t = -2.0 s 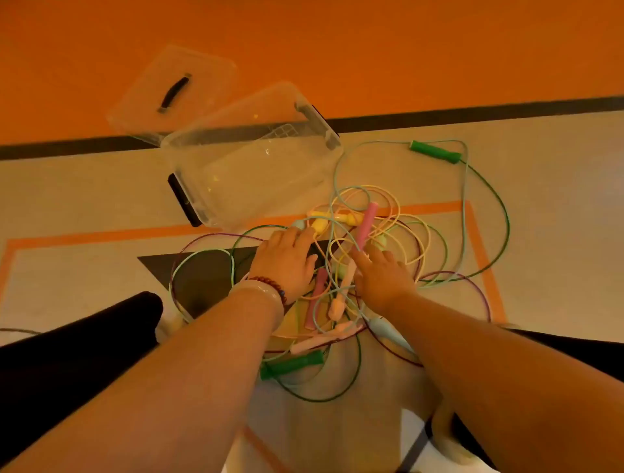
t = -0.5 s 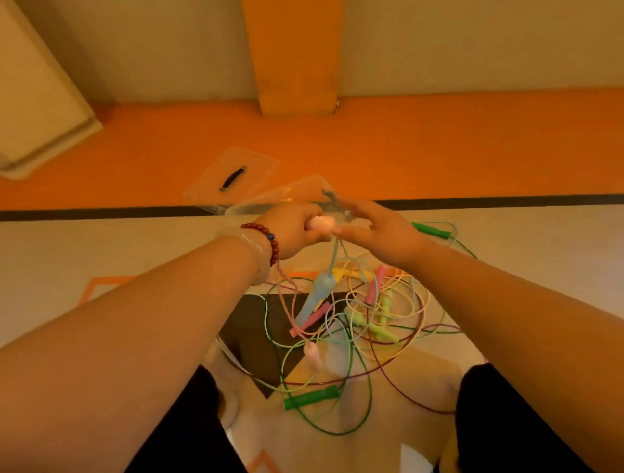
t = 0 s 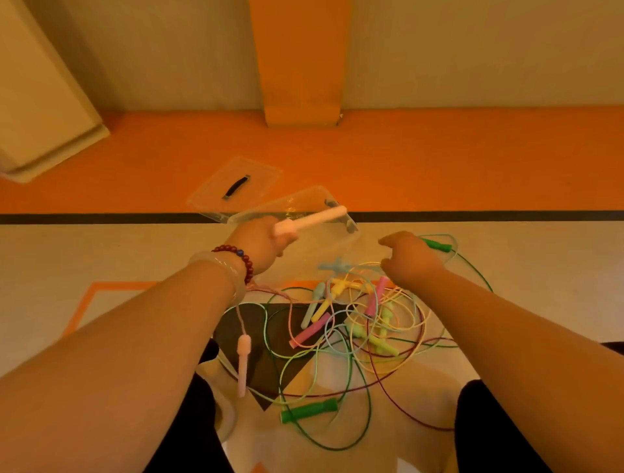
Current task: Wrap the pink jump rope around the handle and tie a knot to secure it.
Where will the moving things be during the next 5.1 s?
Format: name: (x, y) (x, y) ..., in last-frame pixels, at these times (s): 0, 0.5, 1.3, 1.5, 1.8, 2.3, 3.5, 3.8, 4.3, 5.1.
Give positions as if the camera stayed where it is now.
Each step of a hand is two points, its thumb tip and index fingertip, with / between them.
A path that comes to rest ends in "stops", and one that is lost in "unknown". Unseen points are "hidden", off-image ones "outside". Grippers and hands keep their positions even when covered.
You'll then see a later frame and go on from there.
light pink jump rope: (297, 225) (380, 181) (368, 211) (392, 198) (382, 207) (380, 207) (357, 230) (390, 231) (376, 261) (377, 257)
left hand: (296, 230)/(286, 234) (295, 231)/(296, 243) (312, 203)/(322, 216) (316, 228)/(326, 241) (307, 220)/(313, 234) (295, 238)/(289, 247) (332, 221)/(333, 241) (314, 229)/(321, 246) (332, 217)/(333, 239) (334, 207)/(324, 235)
right hand: (382, 257)/(378, 238) (384, 192)/(382, 194) (337, 228)/(340, 229) (363, 200)/(364, 201) (360, 213)/(370, 216) (366, 193)/(363, 204) (343, 222)/(345, 235) (388, 185)/(376, 196) (334, 221)/(333, 225) (344, 201)/(344, 219)

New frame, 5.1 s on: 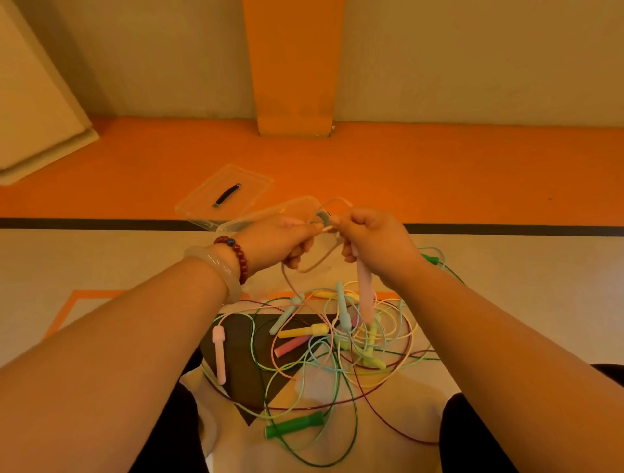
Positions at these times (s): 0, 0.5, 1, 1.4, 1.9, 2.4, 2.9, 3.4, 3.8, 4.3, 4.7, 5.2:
light pink jump rope: (364, 271) (384, 276) (361, 267) (394, 271) (367, 269) (363, 287) (352, 286) (381, 291) (369, 275) (367, 296) (390, 258) (361, 292)
left hand: (322, 221)/(311, 248) (293, 208)/(302, 222) (324, 226)/(319, 245) (278, 174)/(291, 193) (302, 229)/(295, 248) (301, 226)/(306, 247) (312, 235)/(311, 234) (292, 231)/(296, 245) (279, 253)/(273, 270) (310, 234)/(316, 255) (251, 264)/(246, 280) (306, 245)/(302, 261)
right hand: (332, 216)/(331, 234) (369, 221)/(364, 230) (334, 208)/(325, 215) (369, 214)/(364, 221) (356, 203)/(346, 214) (321, 246)/(321, 213) (317, 232)/(315, 242) (333, 243)/(344, 211) (353, 209)/(348, 222) (318, 250)/(318, 221) (398, 194)/(386, 202) (317, 234)/(317, 245)

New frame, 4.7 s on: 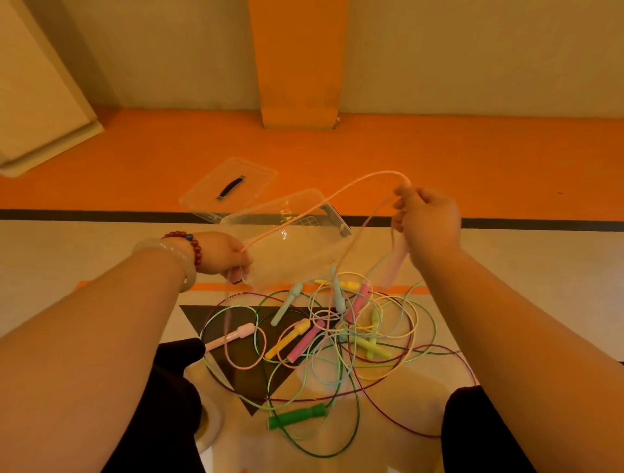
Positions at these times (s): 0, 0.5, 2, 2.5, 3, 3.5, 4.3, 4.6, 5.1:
light pink jump rope: (395, 252) (365, 286) (316, 280) (326, 265) (323, 258) (323, 248) (317, 243) (308, 233) (300, 221)
left hand: (253, 256)/(249, 272) (309, 237)/(304, 253) (282, 243)/(292, 246) (313, 220)/(314, 219) (315, 211)/(330, 206) (322, 209)/(336, 196) (336, 231)/(348, 221) (324, 216)/(328, 209) (306, 197)/(307, 198)
right hand: (404, 186)/(391, 194) (320, 226)/(321, 237) (362, 225)/(352, 214) (329, 223)/(332, 211) (335, 216)/(334, 206) (346, 204)/(339, 192) (363, 195)/(346, 194) (352, 213)/(334, 219) (336, 231)/(321, 239)

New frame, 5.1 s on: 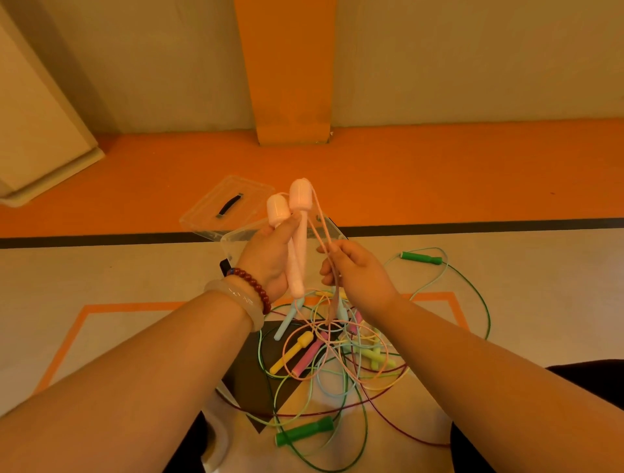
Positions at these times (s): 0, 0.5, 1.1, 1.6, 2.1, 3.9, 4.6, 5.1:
light pink jump rope: (295, 236) (276, 210) (270, 208) (265, 213) (287, 232) (283, 234) (314, 284) (330, 289)
left hand: (299, 213)/(301, 214) (277, 190)/(281, 190) (276, 185)/(276, 182) (272, 195)/(273, 187) (301, 217)/(306, 214) (297, 230)/(304, 232) (334, 305)/(334, 292) (343, 301)/(330, 303)
right hand: (330, 244)/(316, 253) (301, 275)/(288, 292) (306, 272)/(290, 278) (317, 248)/(310, 256) (350, 214)/(350, 233) (361, 249)/(362, 267) (364, 237)/(390, 261) (323, 240)/(338, 262)

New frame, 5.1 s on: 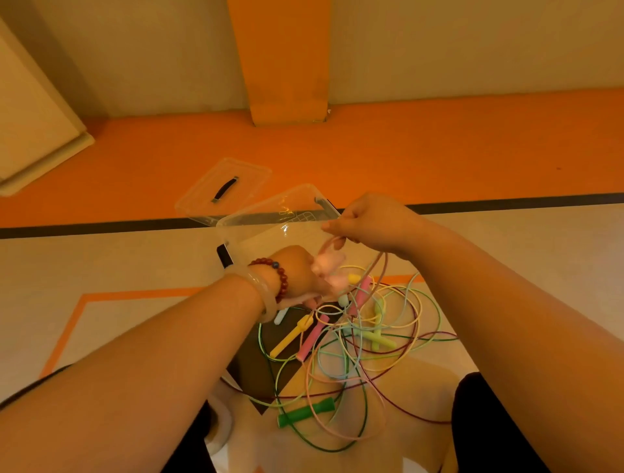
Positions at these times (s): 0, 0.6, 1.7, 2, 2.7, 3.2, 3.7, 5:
light pink jump rope: (327, 273) (297, 236) (290, 218) (293, 231) (284, 211) (301, 205) (310, 221) (282, 201)
left hand: (341, 286)/(327, 288) (327, 235)/(330, 239) (310, 221)/(316, 219) (310, 244)/(315, 242) (300, 174)/(309, 202) (320, 190)/(327, 194) (332, 225)/(345, 210) (299, 184)/(309, 187)
right hand: (318, 222)/(334, 244) (323, 218)/(323, 227) (321, 222)/(317, 228) (309, 220)/(305, 228) (333, 206)/(329, 218) (342, 189)/(342, 204) (333, 181)/(327, 201) (324, 201)/(328, 200)

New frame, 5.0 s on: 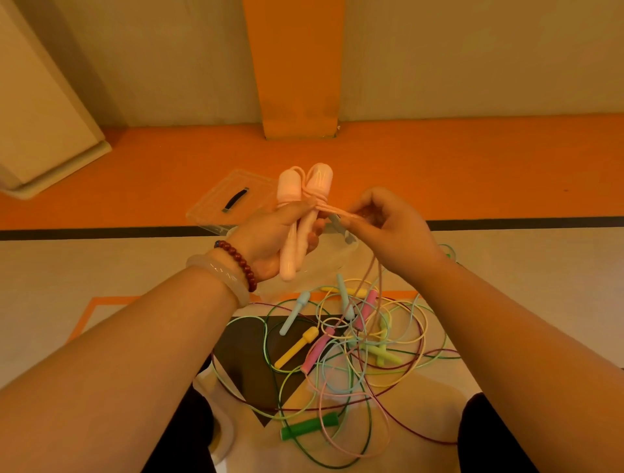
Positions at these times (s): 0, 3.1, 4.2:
light pink jump rope: (300, 215) (324, 311) (298, 235)
left hand: (317, 199)/(325, 202) (338, 315)/(330, 329) (290, 208)/(321, 238)
right hand: (340, 216)/(344, 215) (334, 234)/(344, 241) (343, 253)/(356, 251)

